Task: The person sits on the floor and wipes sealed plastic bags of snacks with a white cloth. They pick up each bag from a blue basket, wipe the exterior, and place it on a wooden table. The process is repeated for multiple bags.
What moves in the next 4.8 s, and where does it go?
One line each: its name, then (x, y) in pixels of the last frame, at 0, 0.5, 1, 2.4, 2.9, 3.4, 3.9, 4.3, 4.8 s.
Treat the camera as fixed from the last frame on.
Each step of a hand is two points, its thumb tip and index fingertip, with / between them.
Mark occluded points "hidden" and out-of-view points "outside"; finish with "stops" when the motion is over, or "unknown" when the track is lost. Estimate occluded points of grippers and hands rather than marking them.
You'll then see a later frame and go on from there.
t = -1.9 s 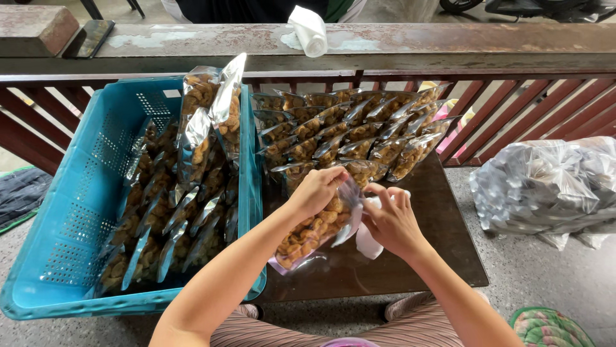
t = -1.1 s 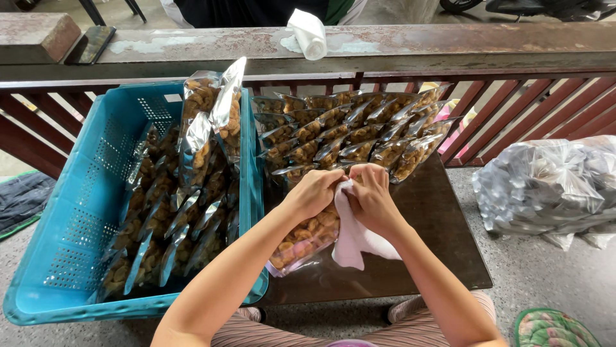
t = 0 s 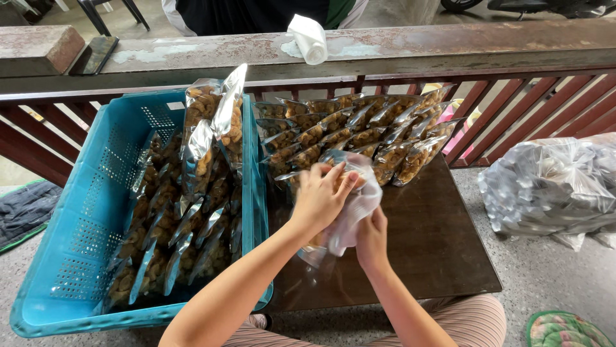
white cloth: (354, 207) (366, 179) (345, 170) (332, 213) (330, 248) (337, 218) (373, 213) (321, 264) (390, 274)
clear and foil snack bag: (327, 207) (333, 213) (344, 222) (316, 184) (340, 176) (328, 185) (328, 203) (328, 185) (338, 235)
left hand: (350, 177)/(341, 170) (315, 158)/(328, 157) (329, 174)/(354, 165) (311, 147)/(310, 146) (311, 149)/(304, 157) (341, 164)/(318, 145) (340, 166)/(336, 158) (314, 148)/(321, 149) (361, 243)/(368, 215)
right hand: (353, 206)/(354, 186) (347, 180)/(346, 153) (348, 170)/(345, 155) (313, 238)/(340, 205) (367, 228)/(365, 218) (338, 217)/(334, 198) (335, 188)/(352, 165) (329, 248)/(344, 218) (382, 239)/(371, 215)

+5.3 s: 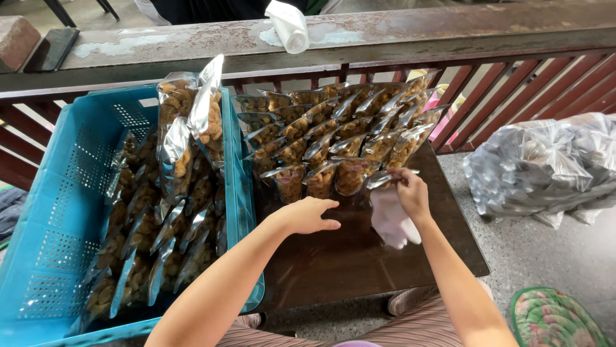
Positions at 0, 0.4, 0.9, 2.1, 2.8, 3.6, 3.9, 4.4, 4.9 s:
white cloth: (393, 217) (387, 195) (346, 230) (324, 238) (356, 230) (353, 252) (351, 245) (349, 247) (338, 232)
clear and foil snack bag: (383, 183) (388, 163) (381, 175) stops
clear and foil snack bag: (176, 156) (176, 156) (176, 156) (162, 146) (291, 206) (310, 247) (302, 249) (298, 252) (295, 254)
left hand: (339, 226)/(337, 201) (333, 220)/(331, 201) (357, 215)/(357, 198) (162, 142)/(152, 141) (287, 143)/(299, 143) (344, 190)/(344, 184) (343, 190)/(333, 188) (335, 208)/(331, 200) (334, 200)/(330, 198)
right hand: (400, 181)/(391, 170) (396, 167)/(399, 146) (376, 196)/(378, 178) (299, 249)/(300, 238) (333, 233)/(331, 223) (359, 228)/(356, 221) (352, 231)/(347, 223) (354, 231)/(347, 226) (336, 243)/(337, 220)

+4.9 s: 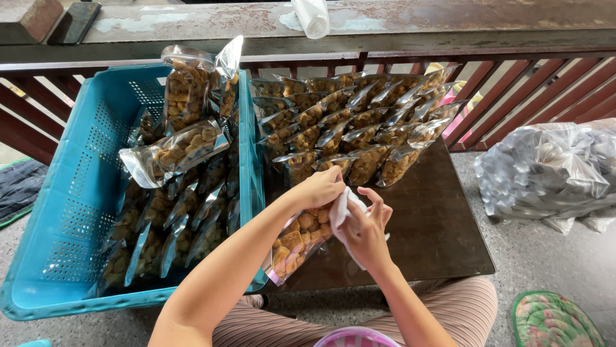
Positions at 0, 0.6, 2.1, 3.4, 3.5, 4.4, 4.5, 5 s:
white cloth: (346, 217) (359, 206) (361, 208) (361, 206) (368, 206) (378, 207) (369, 199) (365, 194)
clear and foil snack bag: (302, 236) (322, 239) (318, 237) (318, 236) (320, 237) (335, 214) stops
left hand: (343, 184)/(339, 182) (355, 186)/(354, 186) (351, 181)/(358, 179) (354, 176)/(357, 175) (353, 175)/(354, 175) (357, 184)/(359, 177) (353, 186)/(356, 177) (346, 184)/(353, 171)
right hand: (344, 227)/(346, 204) (365, 200)/(367, 190) (362, 199)/(357, 183) (365, 211)/(362, 194) (366, 213)/(363, 196) (378, 197)/(378, 184) (371, 199)/(373, 183) (363, 190)/(370, 175)

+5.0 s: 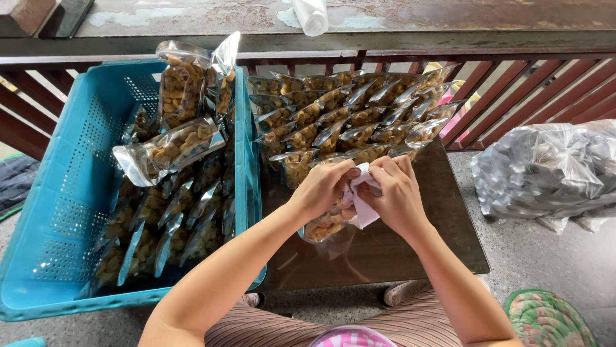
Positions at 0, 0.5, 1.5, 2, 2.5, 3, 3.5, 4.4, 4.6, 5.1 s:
white cloth: (363, 196) (379, 201) (399, 192) (369, 166) (360, 194) (363, 136) (353, 164) (324, 225) (323, 235) (344, 195)
clear and foil snack bag: (330, 214) (333, 210) (360, 186) (348, 195) (330, 178) (331, 185) (331, 183) (317, 148) (318, 153) (333, 167)
left hand: (344, 186)/(351, 173) (342, 169)/(346, 164) (357, 172)/(335, 147) (352, 186)/(354, 146) (312, 152)/(337, 144) (325, 164)/(351, 139) (330, 153)/(334, 132) (306, 136)/(315, 131) (302, 130)/(303, 125) (334, 144)/(339, 155)
right hand: (360, 191)/(368, 177) (380, 202)/(387, 186) (411, 169)/(411, 171) (357, 193)/(356, 178) (362, 175)/(355, 164) (354, 149)/(363, 120) (347, 146)/(362, 118) (320, 217)/(347, 184) (356, 210)/(350, 188) (327, 219)/(325, 187)

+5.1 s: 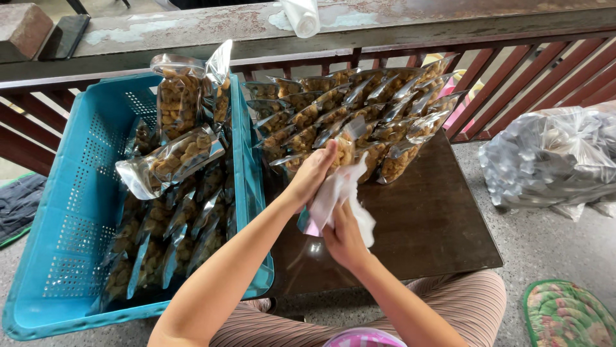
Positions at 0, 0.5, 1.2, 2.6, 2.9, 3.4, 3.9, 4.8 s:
white cloth: (345, 198) (342, 193) (409, 231) (443, 193) (434, 190) (384, 213) (315, 225) (300, 223)
clear and foil snack bag: (335, 169) (326, 155) (341, 197) (434, 146) (420, 151) stops
clear and foil snack bag: (171, 161) (171, 161) (171, 161) (171, 161) (171, 161) (171, 161) (171, 161) (156, 159)
left hand: (332, 147)/(339, 157) (311, 144)/(336, 145) (350, 172)/(354, 179) (442, 161)/(444, 151) (436, 178)/(431, 160) (369, 205)/(371, 191) (284, 171)/(289, 164) (193, 146)/(196, 136)
right hand: (328, 222)/(325, 190) (316, 194)/(343, 157) (410, 207)/(421, 173) (450, 140)/(456, 127) (447, 165)/(441, 156) (363, 201)/(368, 179) (329, 223)/(325, 208) (278, 220)/(284, 215)

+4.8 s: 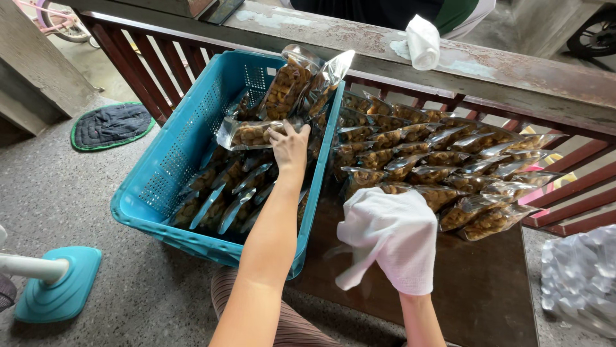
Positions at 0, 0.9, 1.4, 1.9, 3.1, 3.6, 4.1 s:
white cloth: (390, 236) (464, 235) (440, 248) (450, 242) (437, 236) (423, 234) (426, 237)
clear and foil snack bag: (262, 134) (464, 235) (400, 247) (378, 249) (388, 278) (366, 257) (364, 262)
left hand: (296, 135)/(302, 128) (420, 275)/(451, 298) (417, 183)/(422, 190) (428, 195)/(421, 201) (422, 200)/(436, 209) (413, 205)/(421, 209) (425, 217)/(424, 218)
right hand: (369, 225)/(377, 223) (488, 226)/(481, 213) (442, 239)/(434, 231) (451, 234)/(453, 222) (437, 230)/(446, 212) (426, 236)/(417, 206) (423, 237)/(426, 208)

